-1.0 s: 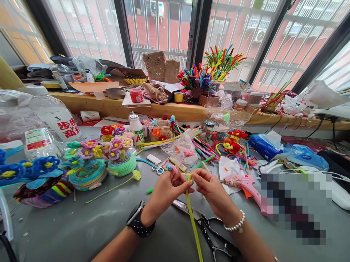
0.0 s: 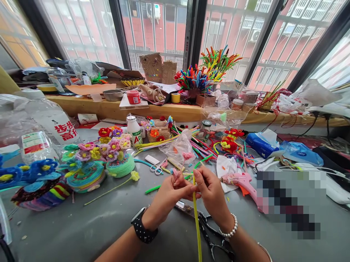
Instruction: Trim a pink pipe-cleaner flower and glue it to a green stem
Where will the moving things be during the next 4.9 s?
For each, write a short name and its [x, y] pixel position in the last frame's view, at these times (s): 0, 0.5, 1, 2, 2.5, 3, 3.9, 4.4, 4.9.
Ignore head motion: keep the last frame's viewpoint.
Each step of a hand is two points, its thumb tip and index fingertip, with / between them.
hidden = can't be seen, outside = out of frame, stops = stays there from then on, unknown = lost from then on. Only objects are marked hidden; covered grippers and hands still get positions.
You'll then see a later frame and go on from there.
long yellow pipe cleaner: [197, 226] [193, 223] [156, 224] [119, 224] [112, 228] [115, 229] [121, 232] [115, 230] [112, 233]
large black-handled scissors: [201, 220] [201, 220] [201, 220] [198, 221] [193, 222] [187, 222] hidden hidden [178, 220]
pink pipe-cleaner flower: hidden hidden [169, 145] [149, 143] [149, 143] [158, 147] [167, 153] [166, 155] [164, 157]
left hand: [198, 187]/[179, 186] [201, 189]/[181, 188] [179, 175]/[165, 177] [157, 173]/[138, 176] [156, 172]/[137, 176] [163, 178]/[155, 182] [168, 184]/[155, 189] [164, 185]/[158, 192] [162, 184]/[148, 186]
right hand: [195, 172]/[196, 184] [195, 174]/[202, 186] [202, 196]/[206, 201] [214, 251]/[216, 250] unknown

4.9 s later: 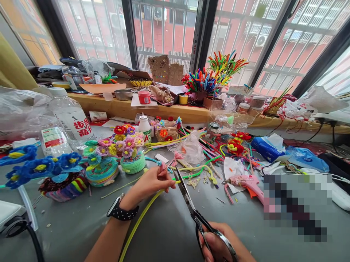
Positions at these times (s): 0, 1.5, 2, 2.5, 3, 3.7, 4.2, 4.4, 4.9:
long yellow pipe cleaner: [138, 222] [137, 239] [140, 233] [162, 184] stops
large black-handled scissors: [195, 214] [209, 213] [208, 214] stops
left hand: [177, 181]/[164, 182] [175, 173]/[177, 174] [179, 179]/[183, 181] [185, 166]/[182, 166] [190, 165]/[192, 168] [194, 168]/[194, 171] [197, 171]/[197, 170] [196, 170]/[197, 170] [196, 169]/[193, 171]
right hand: [208, 234]/[202, 251] [236, 246]/[218, 225] [234, 245]/[220, 232] [202, 208]/[202, 204] [196, 171]/[190, 169] [198, 169]/[195, 171] [202, 168]/[198, 170] [201, 170]/[197, 171] [201, 167]/[197, 169]

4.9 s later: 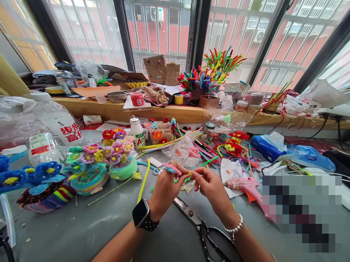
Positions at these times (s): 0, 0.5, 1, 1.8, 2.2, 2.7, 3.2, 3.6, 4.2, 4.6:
pink hot glue gun: [250, 187] [250, 187] [250, 187] [250, 187] [250, 187] [250, 187] [249, 187] [248, 181] [227, 154] [234, 160]
pink pipe-cleaner flower: hidden hidden [198, 159] [194, 171] [197, 174] [187, 161] [187, 161] [187, 161] [191, 164] [193, 167]
small yellow pipe-cleaner coil: [193, 173] [198, 172] [203, 170] [200, 173] [203, 187] [205, 201] stops
left hand: [187, 174]/[184, 177] [189, 176]/[184, 179] [188, 171]/[179, 184] [191, 174]/[192, 176] [192, 176]/[193, 178] [184, 167]/[185, 167] [185, 167]/[185, 167] [186, 167]/[186, 168] [186, 169]/[187, 172] [188, 172]/[190, 173]
right hand: [193, 172]/[189, 174] [192, 173]/[190, 177] [207, 169]/[205, 174] [207, 172]/[204, 172] [204, 172]/[200, 171] [206, 195]/[201, 194] [249, 195]/[255, 190] [248, 188]/[252, 184] [223, 162]/[224, 163] [227, 170]/[234, 173]

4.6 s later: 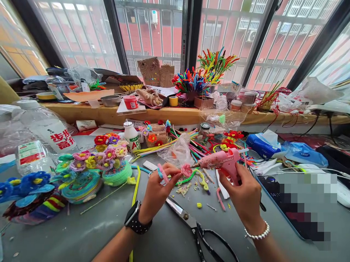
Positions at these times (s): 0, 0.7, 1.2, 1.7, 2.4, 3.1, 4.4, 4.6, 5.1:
pink hot glue gun: [227, 161] [227, 163] [228, 163] [228, 163] [229, 163] [228, 162] [235, 159] stops
pink pipe-cleaner flower: [186, 170] [186, 170] [186, 170] [186, 170] [186, 170] [186, 170] [179, 163] [168, 154] [169, 155]
left hand: [181, 176]/[184, 176] [181, 176]/[183, 176] [182, 175]/[183, 175] [182, 176]/[183, 176] [182, 176]/[184, 176] [181, 176]/[184, 177] [174, 170]/[176, 172] [165, 162]/[168, 161] [167, 161]/[169, 161]
right hand: [220, 171]/[228, 175] [221, 173]/[228, 169] [221, 173]/[229, 168] [221, 173]/[228, 168] [223, 174]/[230, 175] [222, 173]/[229, 169] [225, 167]/[230, 171] [232, 164]/[229, 167] [234, 173]/[235, 166]

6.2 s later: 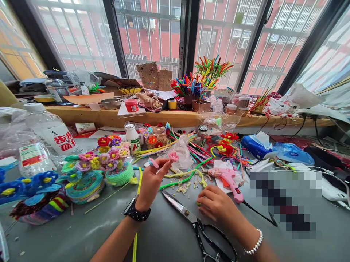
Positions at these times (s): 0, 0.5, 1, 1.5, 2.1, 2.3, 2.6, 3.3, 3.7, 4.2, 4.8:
pink pipe-cleaner flower: [173, 156] [176, 160] [185, 167] [189, 172] [195, 179] stops
small yellow pipe-cleaner coil: [199, 203] [196, 172] [197, 171] [202, 173] [198, 176] [197, 177] [197, 177] [196, 178] [196, 179] hidden hidden
left hand: [171, 164]/[173, 163] [172, 166]/[174, 168] [180, 171]/[182, 175] [185, 175]/[187, 179] [190, 182]/[192, 184] stops
right hand: [201, 205]/[197, 206] [202, 172]/[199, 172] [203, 171]/[202, 169] [205, 175]/[205, 171] [202, 179]/[201, 175] [202, 180]/[201, 176] [201, 179]/[200, 177] [202, 179]/[200, 178] [201, 180]/[199, 180] stops

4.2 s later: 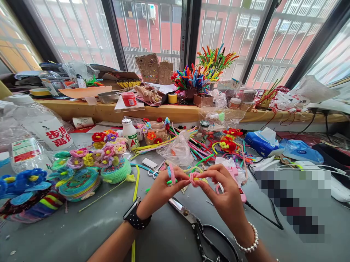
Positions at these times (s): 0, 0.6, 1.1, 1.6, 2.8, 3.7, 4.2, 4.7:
pink pipe-cleaner flower: [195, 179] [195, 179] [195, 179] [195, 179] [203, 166] [163, 161] [148, 156] [142, 153]
left hand: [190, 183]/[192, 185] [190, 182]/[193, 184] [190, 183]/[193, 186] [189, 182]/[192, 186] [176, 165]/[180, 170] [161, 158]/[163, 163] [149, 153]/[148, 156] [139, 149]/[142, 146]
right hand: [199, 180]/[198, 178] [200, 178]/[199, 181] [200, 179]/[198, 181] [200, 180]/[199, 182] [208, 166]/[205, 168] [197, 181]/[195, 181] [219, 255]/[209, 230] [180, 173]/[178, 174]

